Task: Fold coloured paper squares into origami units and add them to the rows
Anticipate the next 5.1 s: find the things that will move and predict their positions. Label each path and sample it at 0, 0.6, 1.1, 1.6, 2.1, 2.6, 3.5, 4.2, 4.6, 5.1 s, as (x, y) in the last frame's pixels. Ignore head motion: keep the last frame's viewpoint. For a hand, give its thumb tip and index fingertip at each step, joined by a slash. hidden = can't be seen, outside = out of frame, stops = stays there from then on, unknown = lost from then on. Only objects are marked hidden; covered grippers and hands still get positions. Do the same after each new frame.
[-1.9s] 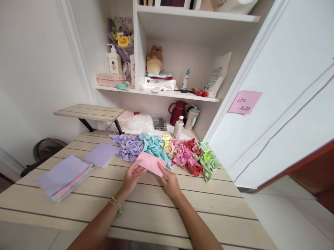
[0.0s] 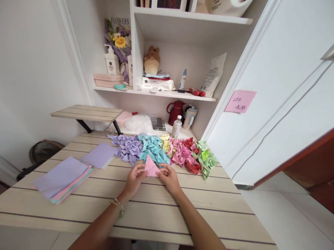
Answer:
pink paper square: (151, 168) (153, 174) (154, 173) (154, 174) (156, 180) (157, 183) (155, 178) (155, 174) stops
left hand: (148, 172)/(146, 167) (149, 173)/(149, 175) (150, 174)/(151, 176) (150, 174)/(151, 174) (151, 173)/(151, 175) (153, 176)/(154, 177) (151, 176)/(150, 174) (151, 176)/(151, 175) (146, 170)/(147, 173) (151, 178)/(150, 173)
right hand: (157, 173)/(158, 168) (159, 173)/(159, 177) (159, 173)/(157, 172) (158, 174)/(156, 171) (160, 177)/(156, 175) (159, 179)/(154, 176) (159, 172)/(159, 171) (161, 171)/(160, 171) (159, 173)/(155, 171) (157, 175)/(155, 169)

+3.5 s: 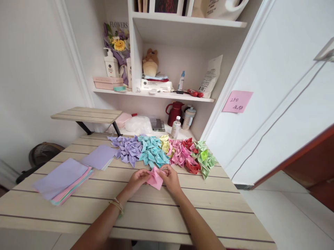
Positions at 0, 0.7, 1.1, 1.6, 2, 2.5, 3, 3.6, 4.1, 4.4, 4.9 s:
pink paper square: (155, 178) (155, 174) (152, 176) (153, 175) (152, 172) (151, 174) (153, 175) (152, 175) stops
left hand: (150, 176)/(150, 175) (151, 177)/(150, 175) (146, 170)/(146, 174) (151, 178)/(150, 173) (149, 174)/(150, 172) (151, 177)/(150, 171) (150, 175)/(151, 173) (148, 174)/(149, 174) (150, 175)/(151, 174) stops
right hand: (158, 172)/(158, 171) (160, 171)/(159, 172) (159, 174)/(155, 171) (156, 176)/(155, 169) (156, 176)/(152, 171) (157, 174)/(153, 171) (157, 172)/(154, 172) (157, 171)/(156, 170) (154, 177)/(150, 173) (154, 177)/(151, 172) (153, 179)/(151, 170)

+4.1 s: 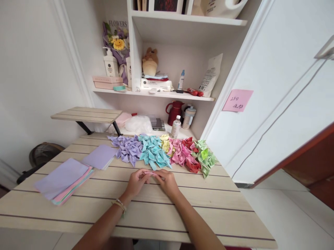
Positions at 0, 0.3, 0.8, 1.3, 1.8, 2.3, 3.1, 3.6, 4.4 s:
left hand: (151, 175)/(152, 173) (151, 175)/(152, 171) (151, 175)/(152, 171) (150, 177)/(152, 172) (151, 176)/(153, 171) (150, 178)/(155, 176) (150, 180)/(154, 175) (153, 177)/(155, 178) (153, 177)/(154, 181)
right hand: (155, 176)/(151, 173) (155, 177)/(152, 171) (154, 178)/(151, 169) (156, 178)/(152, 170) (156, 176)/(156, 173) (155, 174)/(157, 177) (154, 177)/(155, 175) (154, 176)/(154, 177) (153, 176)/(153, 177)

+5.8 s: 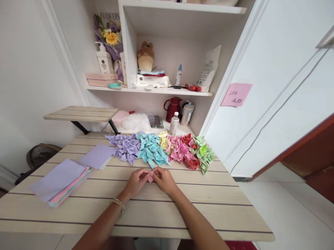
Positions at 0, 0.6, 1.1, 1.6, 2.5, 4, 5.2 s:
left hand: (151, 175)/(152, 179) (150, 174)/(152, 177) (148, 173)/(150, 175) (147, 171)/(147, 172) (143, 170)/(143, 170) (150, 180)/(147, 174) (150, 177)/(148, 177)

